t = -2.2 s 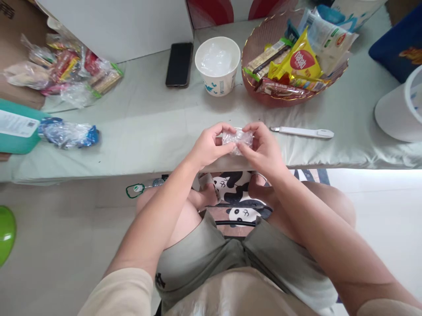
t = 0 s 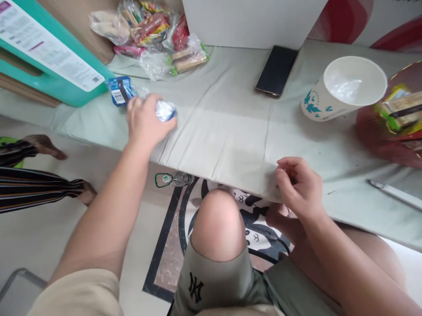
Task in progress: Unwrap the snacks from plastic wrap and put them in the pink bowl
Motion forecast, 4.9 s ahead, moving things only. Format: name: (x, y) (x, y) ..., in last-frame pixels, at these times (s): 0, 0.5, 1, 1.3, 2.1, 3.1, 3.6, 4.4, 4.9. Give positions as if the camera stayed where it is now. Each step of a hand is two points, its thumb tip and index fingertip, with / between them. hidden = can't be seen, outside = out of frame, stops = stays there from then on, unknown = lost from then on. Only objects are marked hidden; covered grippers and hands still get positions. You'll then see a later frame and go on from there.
clear plastic wrap sheet: (164, 111) (394, 149) outside (420, 146) outside outside (414, 187) (375, 171) (354, 169)
pair of blue Oreo packets: (165, 111) (372, 146) (414, 150) (387, 145) (379, 158) (386, 173) (348, 169) (335, 163) (329, 166)
white utility knife: (398, 194) (398, 194) (386, 188) (387, 183) (349, 184) (409, 186) (395, 183) (401, 186) (406, 195)
left hand: (180, 123)/(167, 100) (342, 123)/(348, 124) (412, 152)/(367, 134) (388, 150)/(362, 133) (376, 147)/(356, 141) (386, 154)/(369, 155) (348, 185)/(354, 163) (280, 125)/(274, 132) (301, 134)/(295, 130)
right hand: (278, 172)/(275, 165) (312, 168)/(318, 164) (402, 195)/(401, 180) (395, 182)/(389, 176) (364, 187)/(348, 199) (411, 197)/(407, 197) (411, 194)/(409, 193) outside (377, 192)/(360, 190)

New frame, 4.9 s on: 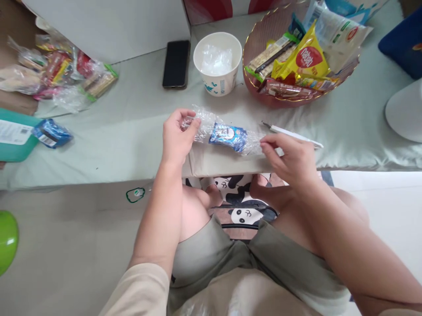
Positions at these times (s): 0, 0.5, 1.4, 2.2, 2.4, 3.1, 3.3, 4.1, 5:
clear plastic wrap sheet: (224, 135) (216, 138) (227, 145) (209, 136) (207, 136) (201, 132) (203, 140) (210, 153) (197, 140)
pair of blue Oreo packets: (228, 136) (223, 140) (218, 147) (211, 149) (211, 149) (211, 149) (208, 149) (213, 153) (270, 119)
left hand: (201, 118)/(195, 116) (188, 135)/(182, 127) (190, 120)/(191, 129) (170, 104)/(170, 115) (162, 96)/(160, 112) (197, 164)/(192, 173) (192, 179)/(180, 191) (195, 132)/(201, 133) (244, 135)/(245, 115)
right hand: (263, 144)/(259, 146) (263, 142)/(258, 144) (271, 120)/(266, 122) (234, 158)/(227, 155) (232, 171)/(231, 176) (225, 143)/(220, 125) (208, 160)/(203, 137) (214, 163)/(208, 147) (258, 130)/(279, 112)

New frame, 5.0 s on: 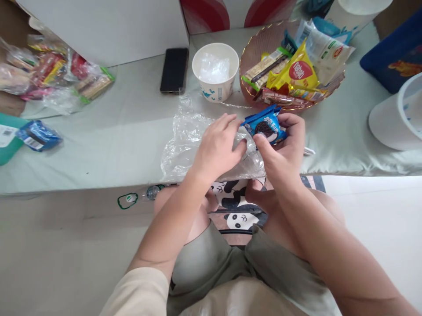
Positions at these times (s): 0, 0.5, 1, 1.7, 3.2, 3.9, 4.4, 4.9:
clear plastic wrap sheet: (194, 145) (218, 147) (215, 147) (215, 147) (201, 144) (206, 149) (211, 149) (216, 147)
pair of blue Oreo packets: (265, 126) (293, 98) (316, 54) (276, 51) (266, 56) stops
left hand: (240, 141)/(242, 122) (244, 139)/(252, 123) (245, 138)/(252, 123) (247, 139)/(252, 126) (225, 130)/(228, 113) (206, 135)/(212, 124) (209, 135)/(217, 122) (210, 135)/(215, 121)
right hand: (254, 136)/(274, 120) (270, 113)/(301, 83) (294, 72)/(333, 28) (283, 61)/(278, 35) (237, 145)/(220, 141) (240, 159)/(233, 152) (247, 160)/(236, 136) (246, 159)/(236, 137)

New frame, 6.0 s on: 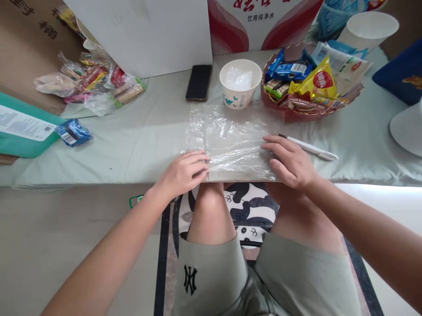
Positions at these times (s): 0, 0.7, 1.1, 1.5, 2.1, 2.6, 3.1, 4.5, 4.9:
clear plastic wrap sheet: (232, 145) (240, 151) (236, 155) (233, 159) (236, 158) (230, 165) (230, 167) (263, 176) (291, 202)
left hand: (205, 171)/(208, 174) (193, 165)/(196, 167) (188, 147)/(190, 152) (182, 151)/(185, 159) (198, 179)/(187, 155) (174, 150)/(182, 154) (194, 189)/(193, 185) (253, 224)/(229, 223) (232, 204)/(232, 196)
right hand: (272, 161)/(260, 149) (296, 161)/(290, 164) (286, 162)/(285, 166) (279, 138)/(280, 146) (283, 144)/(281, 151) (279, 147)/(277, 152) (279, 146)/(276, 151) (269, 202)/(264, 195) (302, 219)/(304, 217)

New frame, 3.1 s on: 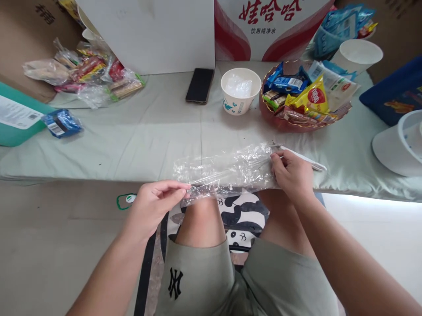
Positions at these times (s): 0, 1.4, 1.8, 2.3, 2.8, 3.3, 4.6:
clear plastic wrap sheet: (226, 172) (257, 182) (282, 209) (277, 205) (278, 198) (282, 184) (275, 197)
left hand: (188, 191)/(188, 188) (245, 231)/(221, 228) (225, 209)/(225, 200) (262, 217)/(261, 214) (264, 220)/(264, 204) (269, 205)/(267, 210) (262, 205)/(265, 199)
right hand: (273, 155)/(270, 159) (261, 208)/(257, 202) (292, 228)/(293, 225) (283, 226)/(282, 222) (297, 218)/(289, 229) (301, 216)/(288, 214) (283, 203)/(290, 195)

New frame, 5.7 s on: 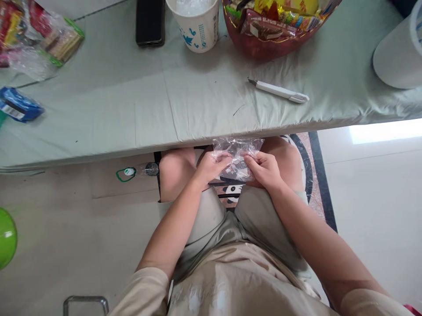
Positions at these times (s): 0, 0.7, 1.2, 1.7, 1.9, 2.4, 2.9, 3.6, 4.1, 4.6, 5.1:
clear plastic wrap sheet: (236, 158) (240, 164) (241, 170) (230, 160) (221, 156) (213, 78) (201, 81) (201, 70) (209, 67) (203, 68) outside
left hand: (236, 159)/(231, 160) (231, 157)/(227, 157) (222, 147)/(229, 161) (212, 159)/(219, 152) (212, 147)/(211, 138) (213, 67)/(201, 17) (196, 74)/(189, 42) (183, 56)/(186, 51) (212, 82)/(213, 60) (207, 64)/(202, 63) outside
right hand: (242, 156)/(251, 167) (254, 155)/(250, 155) (273, 164)/(262, 172) (225, 153)/(221, 143) (223, 148)/(232, 154) (216, 100)/(221, 96) (206, 79)/(215, 66) (212, 92)/(210, 77) (213, 73)/(214, 79) (207, 70)/(210, 63) (208, 75)/(210, 67)

